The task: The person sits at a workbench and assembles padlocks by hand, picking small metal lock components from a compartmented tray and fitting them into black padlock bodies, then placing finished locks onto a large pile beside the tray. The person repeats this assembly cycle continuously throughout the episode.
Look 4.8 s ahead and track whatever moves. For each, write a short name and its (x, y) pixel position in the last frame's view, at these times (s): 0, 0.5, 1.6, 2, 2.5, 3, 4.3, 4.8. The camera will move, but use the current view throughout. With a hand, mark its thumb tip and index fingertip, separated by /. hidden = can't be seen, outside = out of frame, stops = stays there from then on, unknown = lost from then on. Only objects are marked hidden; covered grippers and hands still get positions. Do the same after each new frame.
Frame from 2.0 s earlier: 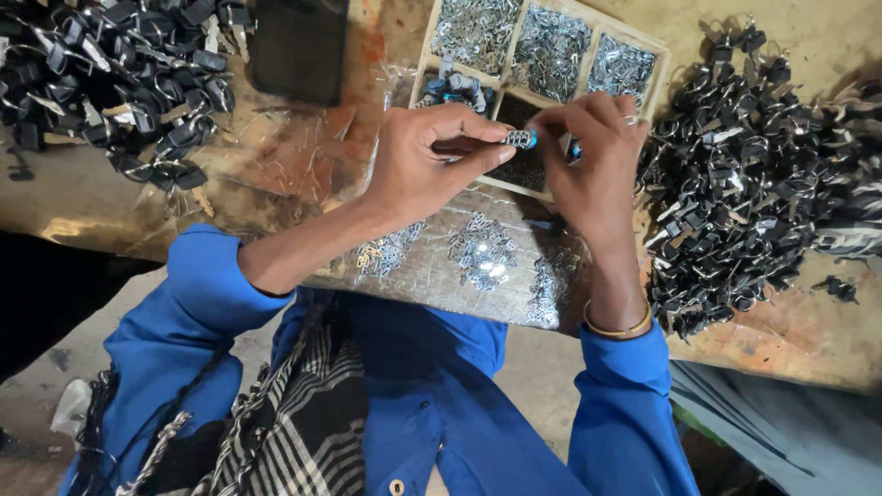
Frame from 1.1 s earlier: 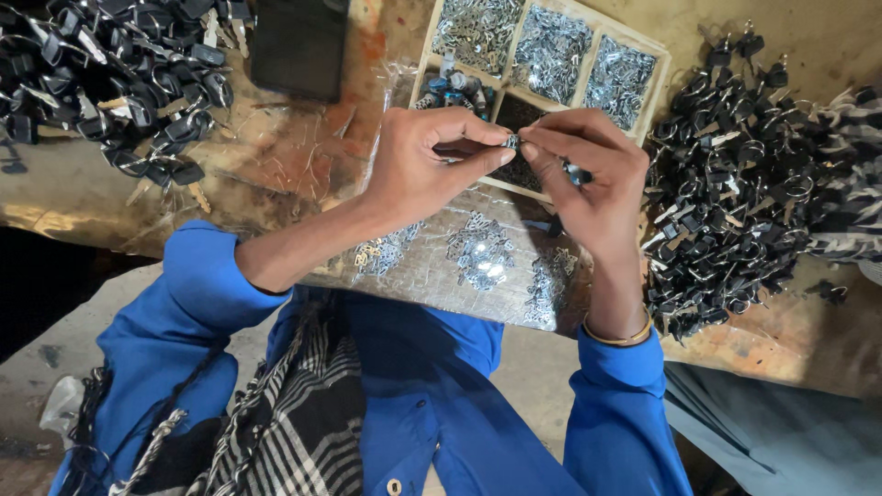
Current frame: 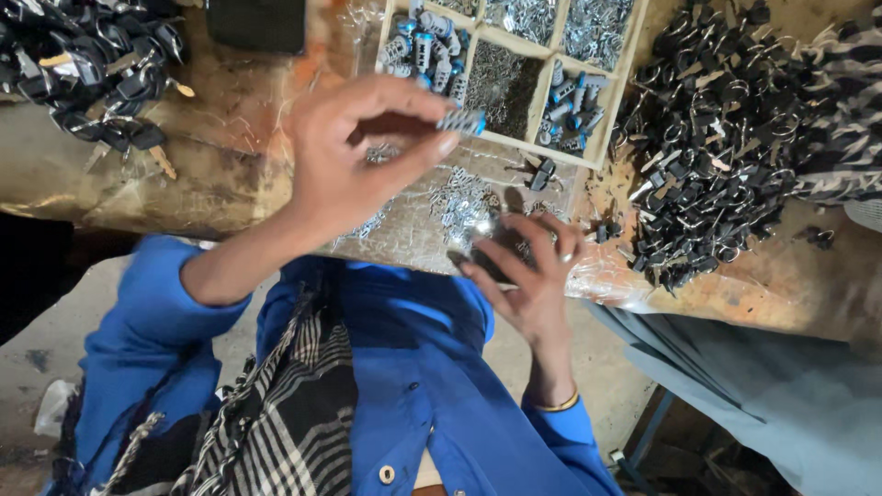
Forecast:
silver lock cylinder with blue end: (463, 123) (408, 261) (426, 271) (435, 284) (429, 272) (438, 281) (426, 264) (406, 259)
left hand: (442, 139)/(437, 113) (395, 277)/(392, 252) (415, 289)/(414, 277) (428, 301)/(424, 285) (419, 288)/(415, 272) (427, 300)/(425, 286) (416, 280)/(410, 262) (393, 275)/(387, 262)
right hand: (464, 270)/(478, 245) (466, 285)/(477, 267) (435, 281)/(453, 269) (442, 301)/(446, 287) (457, 294)/(468, 292) (449, 297)/(462, 288) (445, 280)/(461, 265) (416, 275)/(412, 255)

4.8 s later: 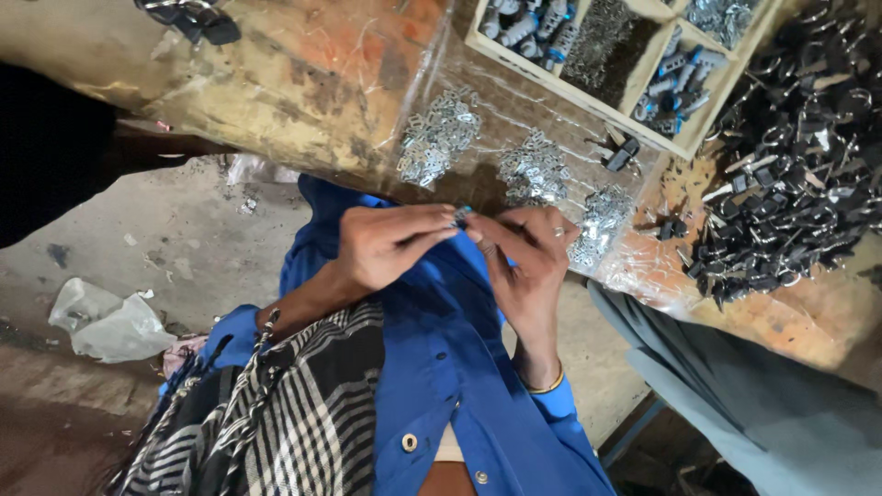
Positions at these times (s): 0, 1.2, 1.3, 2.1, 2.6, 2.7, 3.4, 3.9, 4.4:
silver lock cylinder with blue end: (462, 216) (478, 225) (477, 225) (483, 244) (478, 228) stops
left hand: (444, 230)/(441, 215) (465, 244)/(464, 220) (467, 245)/(465, 221) (468, 259)/(466, 244) (466, 244)/(463, 223) (467, 244)/(463, 223) (462, 249)/(466, 238) (465, 245)/(463, 226) (470, 243)/(469, 222)
right hand: (467, 235)/(470, 213) (495, 235)/(507, 233) (490, 236)/(508, 235) (497, 254)/(509, 240) (510, 248)/(520, 245) (505, 247)/(513, 244) (479, 251)/(495, 246) (529, 260)/(554, 247) (509, 260)/(523, 259)

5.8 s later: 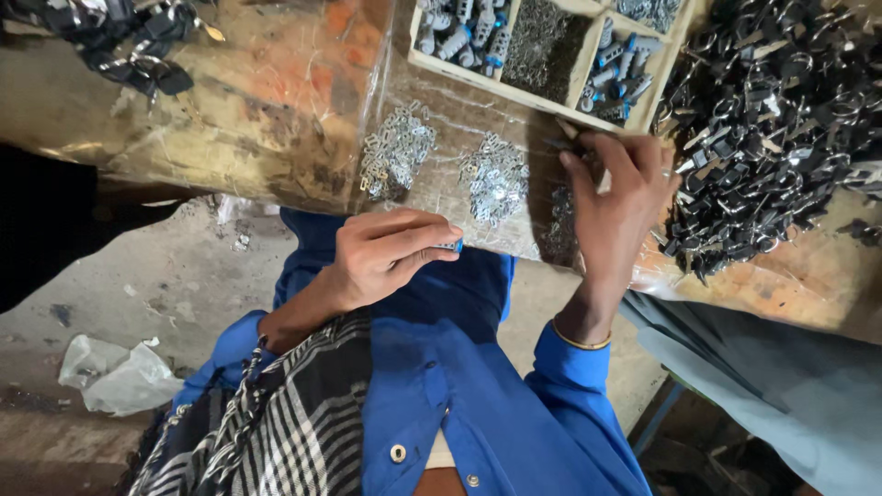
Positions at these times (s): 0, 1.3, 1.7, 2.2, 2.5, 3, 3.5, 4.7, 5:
black-headed keys on ring: (639, 209) (639, 209) (668, 217) (710, 229) (704, 214) (589, 127) (676, 100) stops
silver lock cylinder with blue end: hidden hidden hidden hidden hidden outside outside (583, 34) (587, 38)
left hand: (451, 252)/(452, 232) (447, 278)/(443, 253) (471, 228)/(471, 204) (584, 72)/(611, 57) (630, 15)/(652, 3) (657, 14)/outside (565, 12)/outside (570, 55)/(572, 23) (579, 57)/(578, 28)
right hand: (567, 162)/(591, 144) (764, 169)/(796, 161) (646, 203)/(664, 191) (679, 204)/(690, 201) (662, 186)/(671, 205) (568, 142)/(588, 122) (596, 57)/(611, 39) (614, 34)/(605, 17) (611, 37)/(602, 20)

